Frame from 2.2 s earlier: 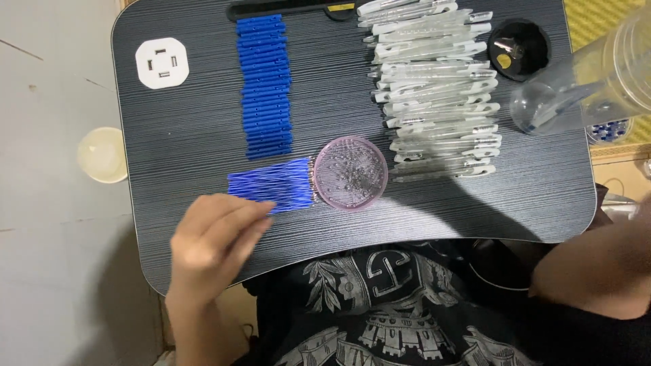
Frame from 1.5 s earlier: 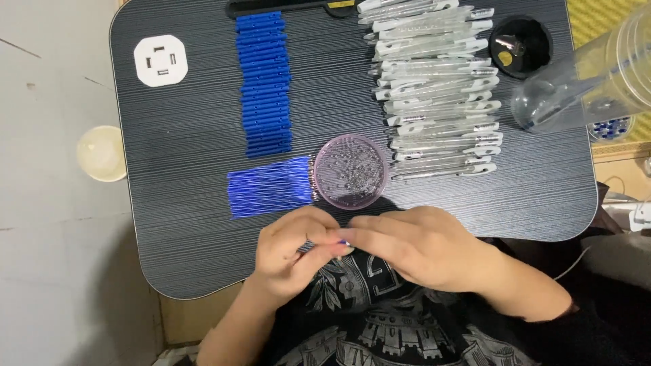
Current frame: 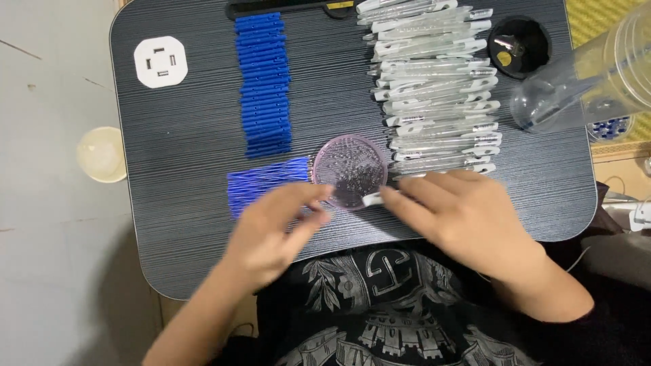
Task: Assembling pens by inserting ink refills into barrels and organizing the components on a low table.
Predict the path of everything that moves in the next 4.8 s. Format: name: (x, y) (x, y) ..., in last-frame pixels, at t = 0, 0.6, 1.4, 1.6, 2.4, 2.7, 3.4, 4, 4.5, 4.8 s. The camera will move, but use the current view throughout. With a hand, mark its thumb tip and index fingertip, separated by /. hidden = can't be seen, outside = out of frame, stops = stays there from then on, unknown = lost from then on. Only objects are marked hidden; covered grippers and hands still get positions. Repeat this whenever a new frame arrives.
clear pen barrel with white clip: (422, 187) (431, 179) (433, 109) (433, 115) (434, 119) hidden hidden hidden hidden hidden
thin blue ink refill: (346, 204) (333, 200) (266, 189) (266, 189) hidden hidden hidden hidden hidden hidden
clear pen barrel with white clip: hidden hidden hidden hidden hidden hidden hidden (397, 208) (444, 203) (479, 160)
thin blue ink refill: hidden hidden hidden hidden hidden hidden hidden (408, 204) (333, 204) (302, 134)
blue pen plunger: hidden hidden hidden hidden hidden hidden hidden (344, 229) (270, 204) (242, 177)
left hand: (321, 217)/(326, 188) (295, 214)/(298, 204) (234, 191)/(227, 187) (236, 191)/(229, 187) (240, 186)/(232, 176) (245, 193)/(235, 175) (247, 198)/(236, 178) (333, 241)/(326, 236) (247, 207)/(242, 208) (221, 199)/(208, 200)
right hand: (410, 209)/(389, 187) (400, 189)/(383, 176) (445, 119)/(433, 104) (439, 123)/(429, 113) unknown

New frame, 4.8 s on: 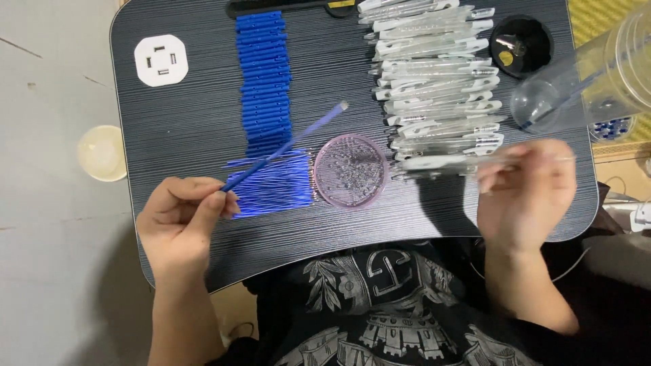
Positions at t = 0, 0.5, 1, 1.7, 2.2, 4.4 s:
clear pen barrel with white clip: (483, 161) (480, 193) (405, 217) (437, 167) (460, 128) hidden
thin blue ink refill: (305, 133) (321, 165) (339, 210) (278, 161) hidden hidden
blue pen plunger: (244, 176) (256, 197) (273, 223) (257, 136) (267, 139) hidden
left hand: (223, 198)/(210, 199) (235, 220)/(221, 215) (246, 240)/(239, 230) (233, 144)/(230, 139) (248, 149)/(244, 140) (199, 189)/(192, 177)
right hand: (536, 155)/(522, 158) (529, 197)/(509, 194) (383, 212)/(375, 195) (309, 186)/(315, 153) (455, 131)/(469, 121) (597, 165)/(622, 141)

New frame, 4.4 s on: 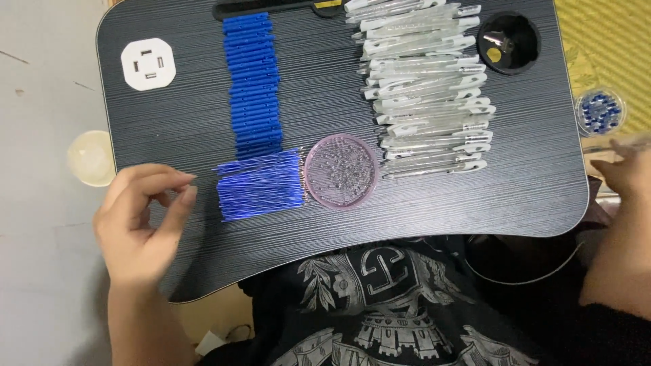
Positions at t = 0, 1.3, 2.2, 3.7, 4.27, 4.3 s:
clear pen barrel with white clip: hidden hidden (399, 217) (462, 169) (425, 180) (425, 180)
thin blue ink refill: hidden hidden (414, 202) (360, 179) (340, 194) (337, 195)
blue pen plunger: hidden hidden (356, 263) (260, 131) stops
left hand: (195, 193)/(187, 181) (273, 222)/(268, 205) (355, 275)/(357, 258) (245, 136)/(240, 131) (296, 212)/(303, 201) (292, 212)/(300, 201)
right hand: (593, 161)/(616, 137) (625, 193)/(650, 185) (419, 191)/(412, 203) (483, 158)/(471, 162) (439, 169)/(432, 175) (438, 171)/(432, 176)

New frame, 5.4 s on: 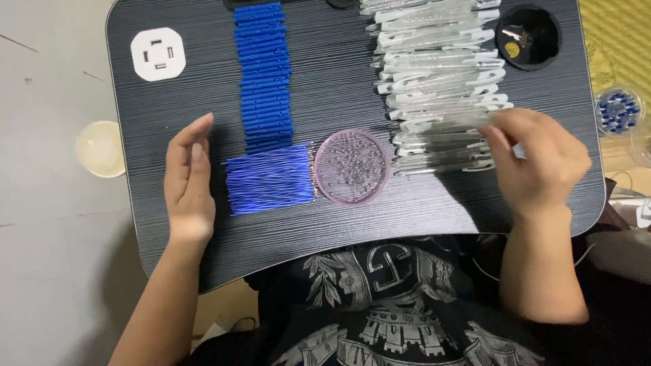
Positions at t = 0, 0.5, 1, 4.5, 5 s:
clear pen barrel with white clip: (478, 122) (452, 99) hidden hidden hidden
left hand: (199, 149)/(206, 120) (216, 149)/(220, 119) (218, 147)/(219, 116) (261, 199)/(258, 168) (338, 224)/(335, 213)
right hand: (483, 118)/(496, 119) (467, 111)/(462, 97) (639, 87)/(640, 92) unknown

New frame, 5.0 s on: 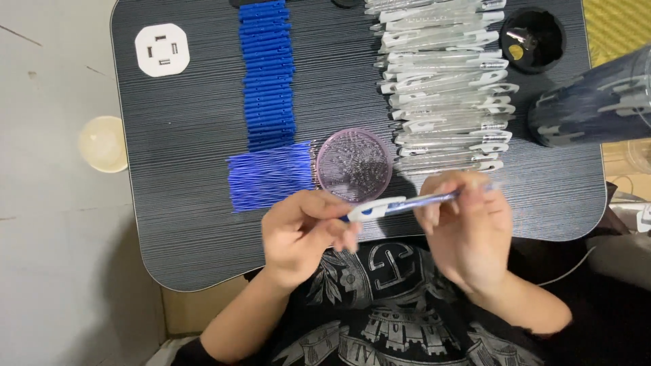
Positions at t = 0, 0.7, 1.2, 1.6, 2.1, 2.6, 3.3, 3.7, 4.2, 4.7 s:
clear pen barrel with white clip: (422, 200) (489, 161) (488, 160) (489, 159) (452, 171) (440, 180) (514, 47) (490, 56) (446, 62) (443, 73)
thin blue ink refill: (435, 198) (391, 177) (395, 171) (396, 168) (348, 179) (273, 179) hidden hidden hidden hidden
blue pen plunger: (361, 213) (250, 191) (258, 92) (270, 64) (271, 63) hidden hidden hidden hidden hidden
left hand: (343, 224)/(341, 214) (215, 191)/(213, 198) (238, 98)/(232, 91) (252, 69)/(249, 63) (316, 188)/(325, 164) (246, 173)/(244, 174) (256, 178)/(247, 168) stops
right hand: (468, 187)/(447, 191) (544, 147)/(520, 149) (536, 149)/(515, 151) (536, 148)/(515, 151) (493, 161)/(472, 167) (467, 176)/(442, 175) (515, 49)/(543, 40) (528, 41)/(526, 42) (461, 82)/(424, 41) (442, 86)/(402, 66)

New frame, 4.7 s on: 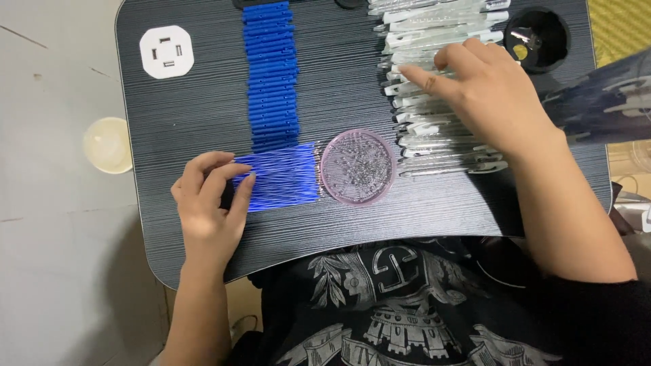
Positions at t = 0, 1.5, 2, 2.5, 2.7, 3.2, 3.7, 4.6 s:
clear pen barrel with white clip: hidden hidden hidden hidden (552, 203) (411, 183) (429, 202) (478, 166)
thin blue ink refill: hidden hidden hidden hidden (583, 204) (432, 175) (443, 199) (325, 172)
blue pen plunger: hidden hidden hidden hidden (505, 202) (370, 199) (374, 210) (261, 196)
left hand: (256, 177)/(246, 168) (227, 174)/(228, 174) (228, 177)/(228, 175) (228, 184)/(227, 178) (289, 225)/(286, 201) (342, 222)/(336, 206) (345, 212)/(348, 212) (229, 200)/(233, 203)

